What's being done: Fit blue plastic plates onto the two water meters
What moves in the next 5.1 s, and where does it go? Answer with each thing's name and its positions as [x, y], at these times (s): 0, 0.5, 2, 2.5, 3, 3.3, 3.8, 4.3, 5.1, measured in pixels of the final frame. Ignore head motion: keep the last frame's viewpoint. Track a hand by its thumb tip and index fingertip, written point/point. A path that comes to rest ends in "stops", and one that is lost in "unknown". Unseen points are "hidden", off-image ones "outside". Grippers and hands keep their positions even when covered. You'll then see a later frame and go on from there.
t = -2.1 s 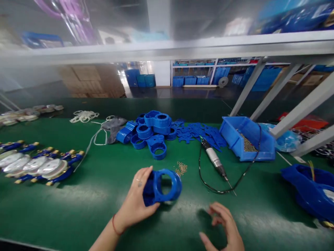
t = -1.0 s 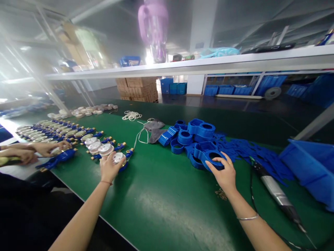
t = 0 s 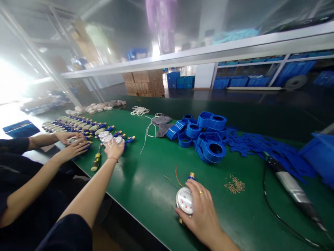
water meter with white dial: [186, 200] [222, 223] outside outside outside outside outside stops
water meter with white dial: [118, 142] hidden [251, 249] stops
right hand: [179, 205]/[185, 183] [208, 242]/[219, 199] outside outside outside outside [319, 201]/[318, 191] [284, 159]/[291, 157] outside

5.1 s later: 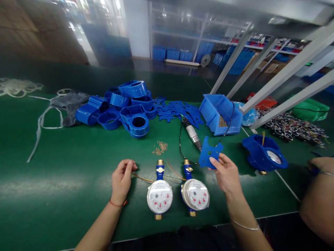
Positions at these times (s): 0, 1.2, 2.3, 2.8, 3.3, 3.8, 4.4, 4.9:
flat blue plastic plate: [210, 154] [191, 169] [188, 172] stops
left hand: [133, 162]/[134, 164] [185, 175]/[187, 163] [189, 169]/[187, 164] [191, 166]/[188, 165] [190, 166]/[187, 164] [148, 143]/[145, 142] [133, 154]/[130, 152] [139, 153]/[139, 150]
right hand: [210, 157]/[212, 154] [198, 171]/[199, 159] [196, 167]/[197, 168] [197, 167]/[197, 168] [196, 166]/[195, 167] [196, 135]/[196, 133] [168, 125]/[170, 123] [164, 124]/[164, 122]

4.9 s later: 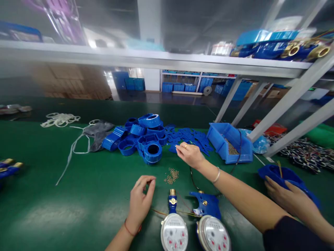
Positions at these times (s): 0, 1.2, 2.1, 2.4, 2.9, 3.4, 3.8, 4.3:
water meter with white dial: [213, 234] [213, 234] [213, 234] [213, 234] [213, 229] [228, 245] outside [247, 248]
flat blue plastic plate: [206, 204] [206, 204] [206, 204] [206, 204] [206, 204] [218, 210] [231, 215] [232, 213]
flat blue plastic plate: [176, 149] [174, 194] [174, 201] [174, 201] [177, 196] [178, 201] stops
left hand: [156, 180]/[155, 177] [170, 194]/[168, 189] [172, 198]/[169, 196] [172, 199]/[169, 196] [166, 204]/[166, 193] [192, 240]/[196, 236] [195, 243]/[198, 236] [176, 216]/[181, 210]
right hand: [176, 151]/[176, 149] [181, 195]/[185, 194] [180, 200]/[176, 193] [180, 201]/[177, 195] [205, 224]/[204, 200] outside/[219, 222] outside/[232, 221] [197, 159]/[202, 155]

